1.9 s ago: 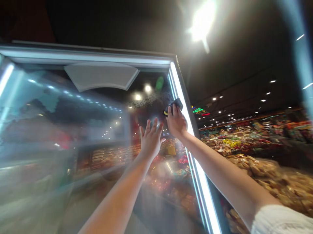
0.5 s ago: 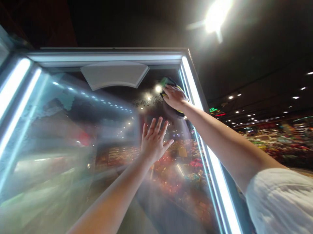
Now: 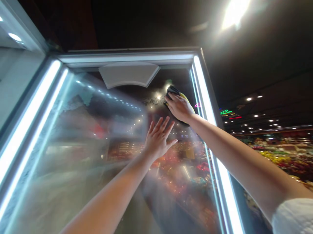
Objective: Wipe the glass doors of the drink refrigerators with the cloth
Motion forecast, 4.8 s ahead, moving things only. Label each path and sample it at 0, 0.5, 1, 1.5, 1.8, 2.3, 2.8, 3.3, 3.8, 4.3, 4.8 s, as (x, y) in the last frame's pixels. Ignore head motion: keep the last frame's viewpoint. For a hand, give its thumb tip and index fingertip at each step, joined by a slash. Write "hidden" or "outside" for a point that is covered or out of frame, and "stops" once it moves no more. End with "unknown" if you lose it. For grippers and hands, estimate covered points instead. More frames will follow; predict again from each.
dark gray and yellow cloth: (178, 103) (165, 115) (152, 121) (143, 127) (157, 126) (156, 123) (152, 125) (148, 123) (141, 126) (136, 124) (129, 122)
left hand: (175, 139)/(173, 122) (157, 136)/(151, 119) (134, 148)/(131, 133) (126, 153)/(124, 137) (121, 157)/(121, 141) (124, 158)/(123, 142) (127, 159)/(127, 141) (117, 161)/(119, 143) (95, 170)/(98, 149) (95, 169)/(98, 147) (97, 159)/(98, 141)
right hand: (171, 104)/(167, 97) (161, 119)/(155, 112) (146, 127)/(145, 119) (138, 132)/(136, 125) (151, 129)/(150, 122) (150, 125)/(149, 118) (147, 127)/(147, 120) (143, 126)/(142, 120) (135, 129)/(134, 122) (129, 126)/(127, 120) (122, 127)/(121, 120)

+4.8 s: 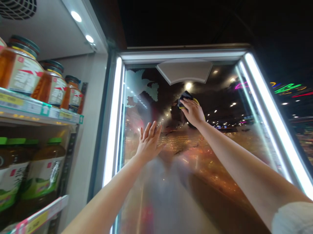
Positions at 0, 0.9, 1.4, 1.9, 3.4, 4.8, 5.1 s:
dark gray and yellow cloth: (187, 103) (175, 111) (170, 108) (160, 107) (133, 118) (165, 129) (172, 119)
left hand: (164, 144)/(161, 126) (154, 129)/(149, 115) (149, 135)/(143, 120) (144, 140)/(139, 125) (138, 160)/(132, 143) (144, 147)/(139, 133) (155, 142)/(151, 128)
right hand: (180, 109)/(177, 102) (170, 115)/(165, 107) (163, 113)/(159, 105) (153, 112)/(150, 104) (125, 124)/(120, 121) (157, 133)/(152, 123) (167, 123)/(162, 115)

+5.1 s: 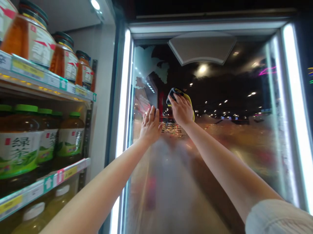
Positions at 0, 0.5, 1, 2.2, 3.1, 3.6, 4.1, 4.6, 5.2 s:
dark gray and yellow cloth: (179, 103) (194, 100) (207, 99) (217, 114) (252, 116) (259, 110) (275, 104) (275, 117) (280, 122)
left hand: (160, 124)/(158, 110) (171, 123)/(168, 108) (178, 126)/(175, 110) (198, 127)/(197, 113) (219, 128)/(218, 112) (230, 128)/(232, 113) (238, 130)/(239, 114) (243, 129)/(242, 115) (253, 126)/(247, 117)
right hand: (174, 107)/(169, 98) (187, 105)/(184, 96) (200, 105)/(197, 95) (211, 116)/(208, 106) (243, 120)/(239, 110) (252, 113)/(247, 104) (267, 108)/(264, 98) (269, 119)/(266, 108) (267, 122)/(266, 112)

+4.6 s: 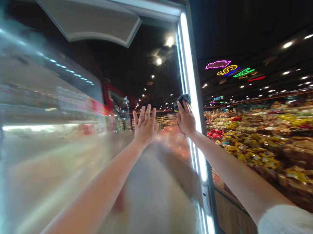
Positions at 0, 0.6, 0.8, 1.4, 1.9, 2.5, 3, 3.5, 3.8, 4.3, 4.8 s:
dark gray and yellow cloth: (183, 108) (187, 112) (186, 119) (185, 133) (187, 132) (164, 123) (149, 131) (137, 137) (142, 133) (131, 128) (128, 119)
left hand: (158, 123)/(156, 109) (164, 119)/(163, 111) (165, 116)/(165, 112) (167, 112)/(167, 110) (154, 122)/(157, 116) (135, 143)/(134, 124) (121, 151)/(119, 131) (113, 155)/(111, 134) (100, 159)/(97, 137) (78, 166)/(77, 144) (75, 164)/(67, 141)
right hand: (179, 111)/(177, 101) (178, 114)/(179, 104) (176, 118)/(178, 108) (177, 133)/(177, 123) (179, 134)/(178, 124) (156, 131)/(155, 120) (141, 138)/(139, 129) (127, 145)/(123, 136) (130, 141)/(127, 132) (119, 136)/(118, 126) (118, 124)/(117, 111)

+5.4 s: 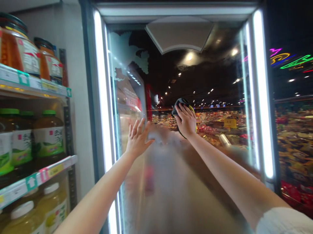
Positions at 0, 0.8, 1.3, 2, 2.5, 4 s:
dark gray and yellow cloth: (183, 112) (159, 132) (147, 132) (131, 120) (127, 128) (143, 160)
left hand: (153, 139)/(149, 122) (139, 147)/(139, 132) (126, 152)/(126, 135) (121, 157)/(119, 138) (118, 157)/(110, 138) (118, 162)/(118, 145)
right hand: (175, 117)/(173, 108) (154, 138)/(148, 131) (140, 137)/(134, 129) (124, 127)/(119, 120) (119, 134)/(113, 128) (135, 164)/(127, 159)

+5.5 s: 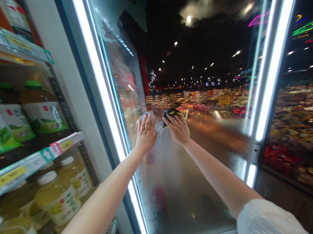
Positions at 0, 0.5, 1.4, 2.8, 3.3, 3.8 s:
dark gray and yellow cloth: (174, 119) (185, 118) (205, 119) (230, 117) (247, 101) (249, 78)
left hand: (155, 132)/(155, 117) (166, 132)/(167, 116) (184, 128)/(184, 115) (209, 128)/(216, 116) (215, 128)/(222, 116) (224, 120)/(232, 107)
right hand: (170, 126)/(164, 118) (182, 124)/(176, 116) (200, 123)/(196, 115) (226, 122)/(221, 116) (240, 108)/(240, 98) (242, 83)/(242, 71)

